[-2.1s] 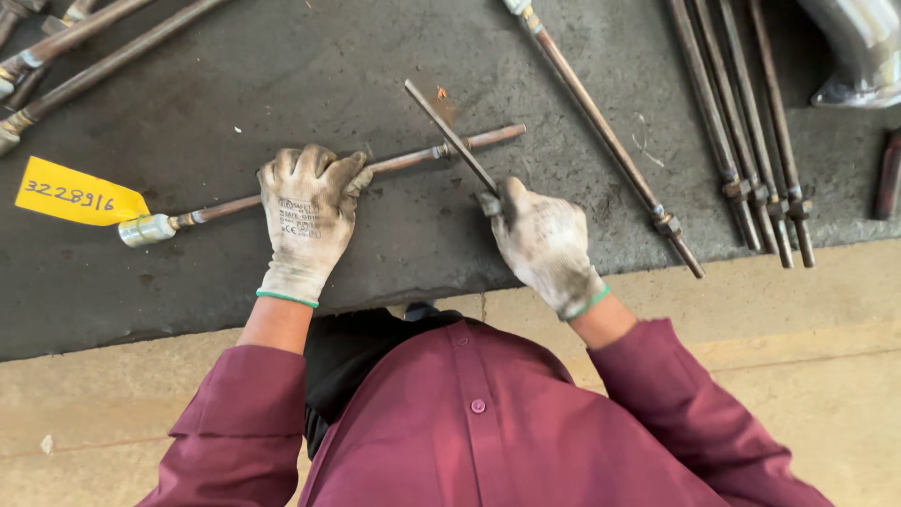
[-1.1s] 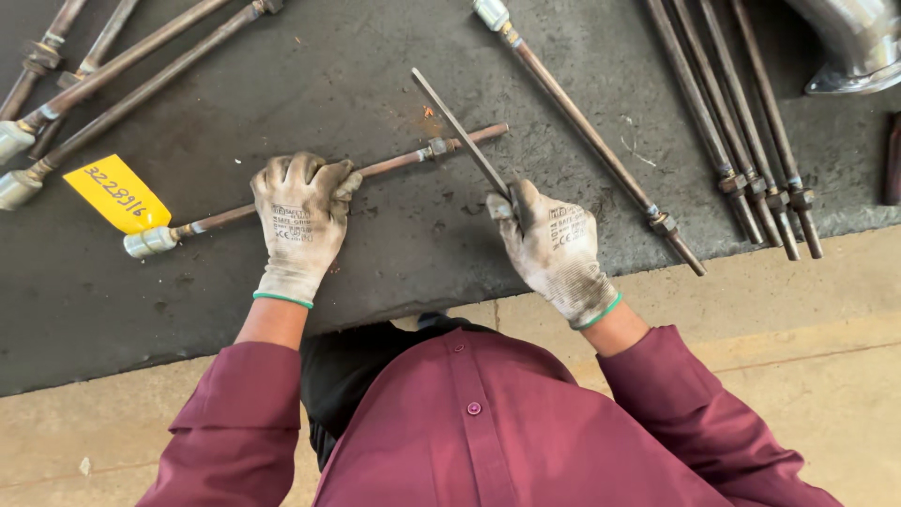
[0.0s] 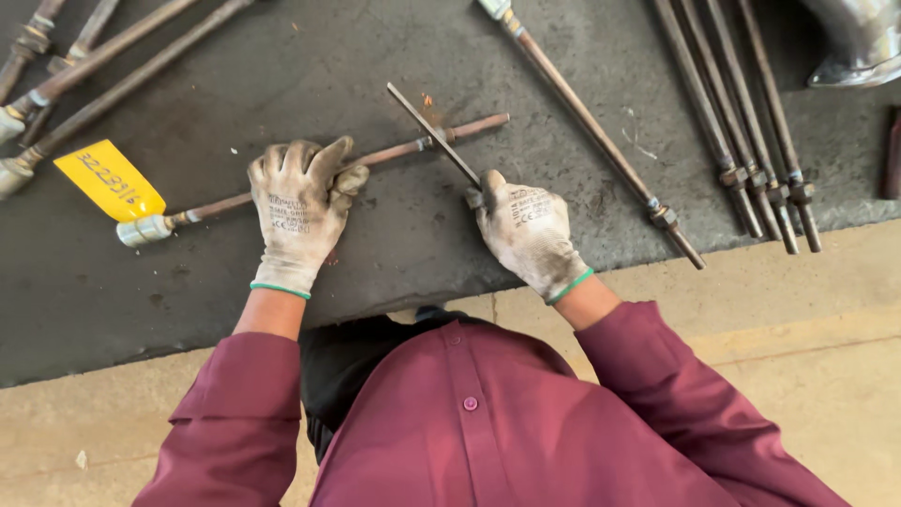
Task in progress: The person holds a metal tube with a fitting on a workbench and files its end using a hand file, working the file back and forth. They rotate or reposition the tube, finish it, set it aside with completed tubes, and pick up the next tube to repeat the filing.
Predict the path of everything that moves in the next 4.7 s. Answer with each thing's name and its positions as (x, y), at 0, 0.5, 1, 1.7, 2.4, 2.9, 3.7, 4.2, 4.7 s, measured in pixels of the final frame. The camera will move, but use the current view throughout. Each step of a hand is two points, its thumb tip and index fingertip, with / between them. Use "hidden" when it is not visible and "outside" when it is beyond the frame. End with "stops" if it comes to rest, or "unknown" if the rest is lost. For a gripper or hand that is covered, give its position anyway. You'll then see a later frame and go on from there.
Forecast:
flat metal hand file: (442, 144) (445, 114) (439, 116) (445, 126) (485, 109) (448, 130) (451, 121) (451, 123) (454, 132)
left hand: (355, 178)/(347, 146) (343, 180)/(346, 145) (347, 180)/(350, 149) (353, 171)/(351, 148) (352, 177)/(352, 146) (355, 189)/(356, 150) (361, 190)/(365, 153) (356, 189)/(362, 151) (353, 189)/(357, 153)
right hand: (477, 197)/(493, 194) (473, 183)/(488, 182) (473, 180)/(487, 172) (477, 177)/(495, 171) (500, 175)/(513, 180) (479, 180)/(496, 181) (485, 178)/(501, 165) (482, 182)/(499, 175) (487, 194)/(502, 189)

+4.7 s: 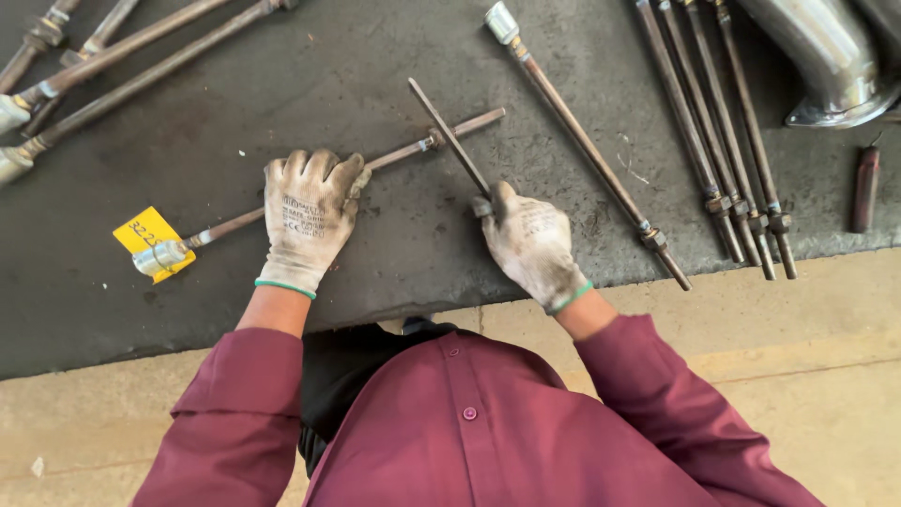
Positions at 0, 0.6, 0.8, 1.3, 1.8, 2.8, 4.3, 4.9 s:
flat metal hand file: (456, 146) (457, 139) (466, 148) (469, 164) (468, 149) (446, 137) (490, 160) (429, 125)
right hand: (485, 208)/(500, 204) (484, 205)/(500, 190) (489, 216)/(504, 198) (492, 222)/(509, 218) (489, 215)/(507, 216) (473, 195)/(492, 192) (509, 222)/(520, 208) (466, 203)/(456, 146)

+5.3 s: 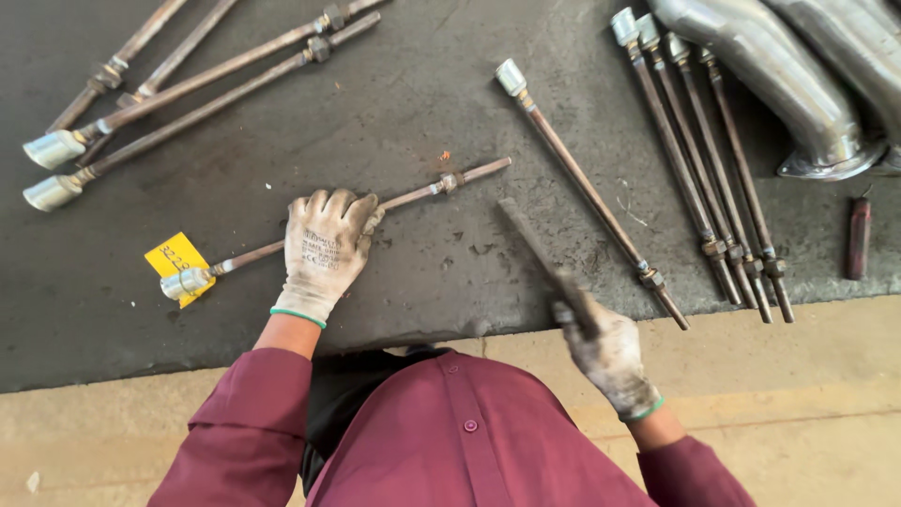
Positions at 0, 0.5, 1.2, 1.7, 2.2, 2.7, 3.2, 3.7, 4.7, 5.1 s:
flat metal hand file: (545, 262) (567, 235) (612, 226) (625, 220) (622, 213) (517, 238) (456, 197) (461, 187) (459, 177) (466, 191)
metal tube with yellow tag: (339, 225) (249, 138) (226, 130) stops
metal tube with fitting: (594, 196) (594, 196) (587, 203) (429, 225) (348, 239) (328, 245) (330, 245) (331, 243) (325, 232) (324, 232)
left hand: (375, 222)/(374, 201) (283, 130)/(275, 117) (529, 195)/(567, 160) (366, 232)/(395, 204) (372, 245)/(370, 215) (362, 239)/(359, 219) (370, 236)/(365, 217) (368, 240)/(364, 221) (359, 229)/(358, 209) (355, 226)/(356, 205)
right hand: (563, 310)/(563, 268) (563, 283)/(582, 252) (588, 277)/(597, 257) (596, 278)/(600, 259) (602, 271)/(606, 256) (542, 293)/(541, 268) (498, 255)/(488, 209) (492, 244)/(497, 200) (494, 240)/(495, 193) (505, 254)/(501, 206)

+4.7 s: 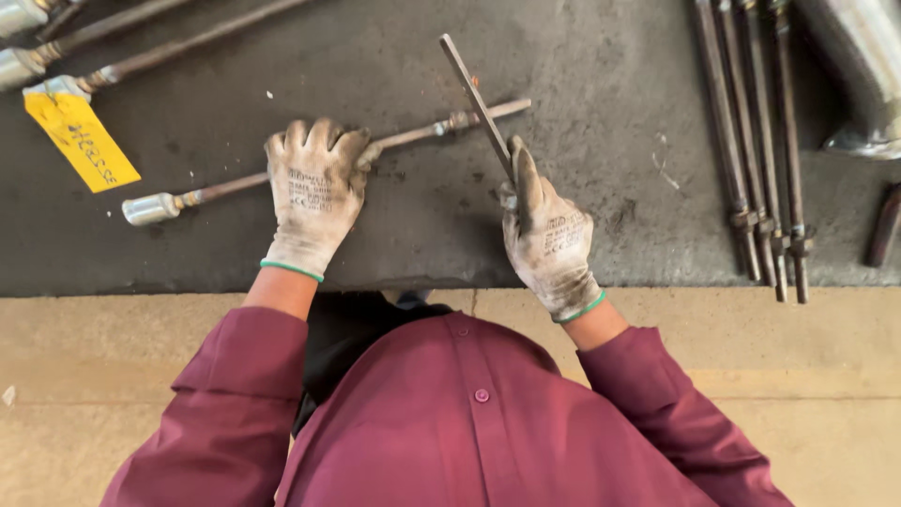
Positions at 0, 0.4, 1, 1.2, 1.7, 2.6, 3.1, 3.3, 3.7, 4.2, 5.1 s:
flat metal hand file: (483, 113) (488, 131) (479, 128) (480, 144) (477, 134) (479, 132) (550, 190) (538, 193) (536, 186) (468, 101) (601, 171)
metal tube with fitting: (329, 159) (328, 158) (329, 156) (328, 157) (330, 159) (333, 159) (331, 159) (323, 159) (319, 151) (322, 147) (218, 42)
left hand: (365, 162)/(366, 139) (361, 158)/(363, 135) (363, 152)/(362, 135) (366, 159)/(365, 140) (361, 160)/(364, 139) (360, 171)/(365, 139) (371, 164)/(366, 129) (353, 158)/(359, 131) (359, 148)/(358, 121) (366, 141)/(363, 121) (254, 34)/(238, 12)
right hand: (512, 189)/(522, 135) (520, 206)/(525, 151) (511, 206)/(512, 148) (512, 219)/(514, 160) (501, 199)/(504, 141) (510, 199)/(510, 145) (566, 251)/(570, 207) (555, 256)/(563, 213) (550, 249)/(558, 198) (496, 181)/(500, 122) (593, 224)/(612, 204)

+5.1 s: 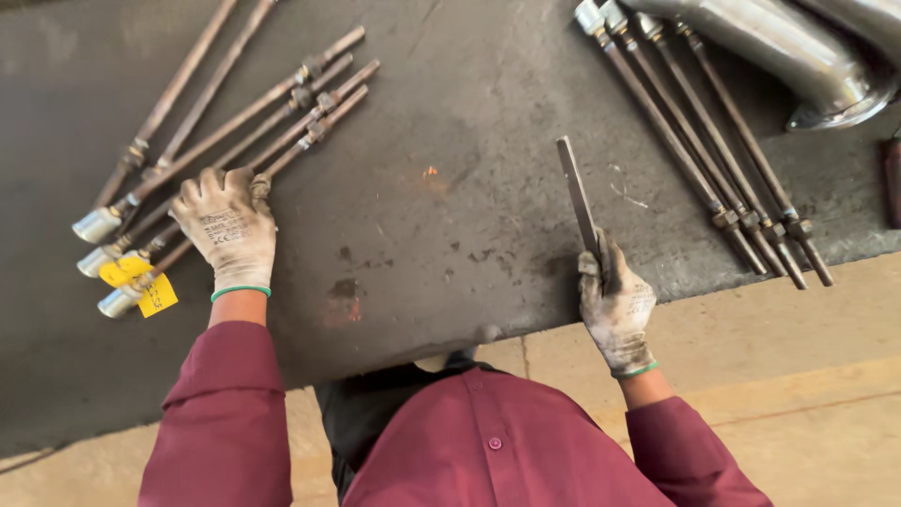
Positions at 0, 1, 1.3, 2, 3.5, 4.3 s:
flat metal hand file: (581, 206) (566, 214) (559, 221) (611, 214) (452, 229) (472, 223)
metal tube with fitting: (239, 197) (235, 191) (222, 201) stops
metal tube with fitting: (672, 138) (672, 138) (672, 138) (574, 173) (351, 277) (351, 274)
left hand: (266, 181)/(252, 169) (263, 164)/(251, 156) (395, 158)/(375, 123) (576, 183)/(573, 177) (379, 282)/(387, 251) (379, 277)/(388, 249)
right hand: (589, 255)/(602, 233) (577, 263)/(585, 234) (572, 271)/(576, 242) (593, 265)/(590, 246) (498, 279)/(498, 244) (518, 277)/(516, 264)

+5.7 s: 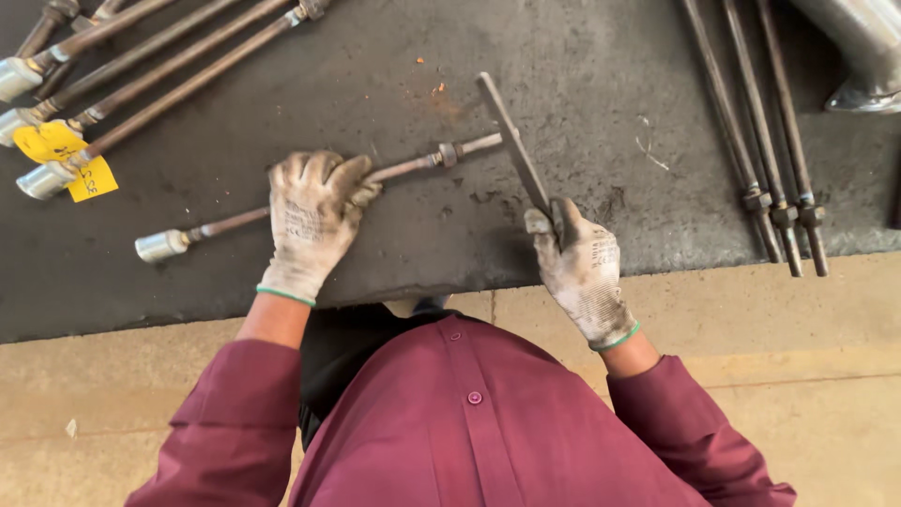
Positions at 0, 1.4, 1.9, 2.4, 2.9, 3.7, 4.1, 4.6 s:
flat metal hand file: (517, 152) (443, 140) (436, 135) (439, 146) (472, 139) (379, 181) (371, 181) (375, 173)
metal tube with fitting: (324, 193) (305, 186) (304, 186) (304, 184) (307, 180) (237, 214) (246, 211) (246, 208)
left hand: (370, 193)/(365, 163) (342, 194)/(350, 155) (341, 192)/(350, 158) (347, 185)/(349, 157) (341, 186)/(346, 152) (281, 224)/(288, 191) (297, 212)/(299, 183) (296, 211)/(298, 184)
right hand: (542, 219)/(541, 221) (492, 210)/(496, 198) (485, 203)/(497, 193) (484, 208)/(496, 194) (496, 199)/(507, 198) (404, 257)/(402, 259) (392, 255)/(401, 249) (401, 247)/(416, 249)

